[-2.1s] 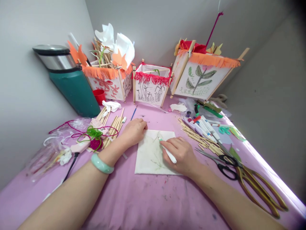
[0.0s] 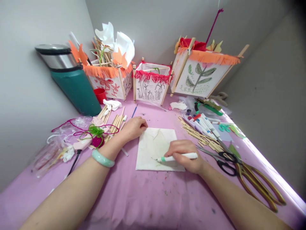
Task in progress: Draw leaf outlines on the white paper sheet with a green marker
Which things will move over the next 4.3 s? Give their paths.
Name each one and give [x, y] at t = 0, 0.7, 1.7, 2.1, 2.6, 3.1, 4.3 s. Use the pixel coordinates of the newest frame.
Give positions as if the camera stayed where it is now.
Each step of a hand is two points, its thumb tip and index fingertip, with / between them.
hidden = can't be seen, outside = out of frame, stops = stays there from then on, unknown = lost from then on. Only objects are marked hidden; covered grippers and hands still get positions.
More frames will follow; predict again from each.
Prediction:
white paper sheet: [158, 149] [158, 149] [172, 143] [200, 137] [241, 134] [203, 139] [169, 139]
white marker with green tip: [177, 157] [183, 133] [205, 156] [232, 163] [276, 169] [256, 168] [222, 144]
left hand: [144, 127]/[146, 129] [144, 127]/[144, 128] [133, 167]/[136, 157] [142, 167]/[144, 155] [151, 149]/[147, 135] [173, 198]/[175, 182] [159, 143]/[158, 135]
right hand: [172, 152]/[166, 158] [178, 131]/[175, 126] [202, 150]/[196, 143] [227, 156]/[217, 147] [254, 156]/[239, 149] [251, 160]/[238, 155] [224, 145]/[211, 131]

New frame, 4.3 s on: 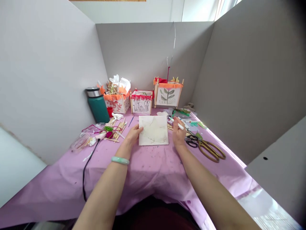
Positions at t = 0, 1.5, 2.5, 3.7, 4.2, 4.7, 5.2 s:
white paper sheet: [153, 130] [152, 131] [151, 132] [152, 128] [154, 123] stops
white marker with green tip: [177, 123] [147, 137] [168, 128] [171, 126] [174, 127] [167, 128] [157, 131]
left hand: [146, 128]/[145, 125] [145, 128]/[145, 125] [146, 130]/[145, 125] [146, 129]/[146, 127] [149, 134]/[149, 129] stops
right hand: [175, 122]/[173, 119] [147, 139]/[142, 135] [164, 126]/[166, 122] [165, 124]/[166, 122] [167, 123]/[168, 122] [165, 125]/[162, 125] [153, 130]/[153, 131]

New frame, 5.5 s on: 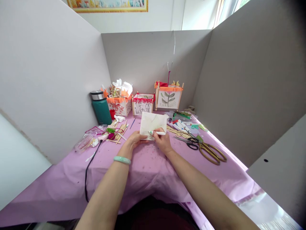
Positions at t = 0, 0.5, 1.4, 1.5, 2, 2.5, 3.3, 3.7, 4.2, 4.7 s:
white marker with green tip: [157, 133] [158, 132] [156, 133] [155, 133] [156, 133] [157, 132] [155, 135] [154, 136] [154, 135] [152, 137]
right hand: [154, 132]/[154, 133] [154, 132]/[153, 132] [153, 132]/[152, 132] [152, 133]/[151, 132] [153, 132]/[152, 132] [154, 132]/[153, 132] [153, 135]/[151, 134] [152, 137]/[149, 134] [152, 136]/[148, 130] [151, 140]/[146, 135]

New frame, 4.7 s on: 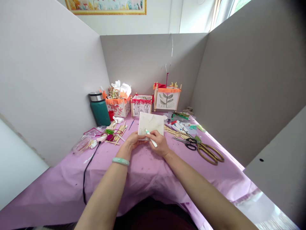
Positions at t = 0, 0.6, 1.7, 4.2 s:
white paper sheet: [151, 127] [150, 127] [148, 137] [144, 139]
white marker with green tip: [151, 138] [156, 135] [157, 136] [144, 140]
left hand: [147, 138]/[148, 132] [146, 137]/[148, 131] [144, 132]/[145, 129] [93, 150]/[83, 142]
right hand: [150, 141]/[145, 136] [155, 134]/[152, 130] [155, 135]/[152, 131] [120, 162]/[115, 161]

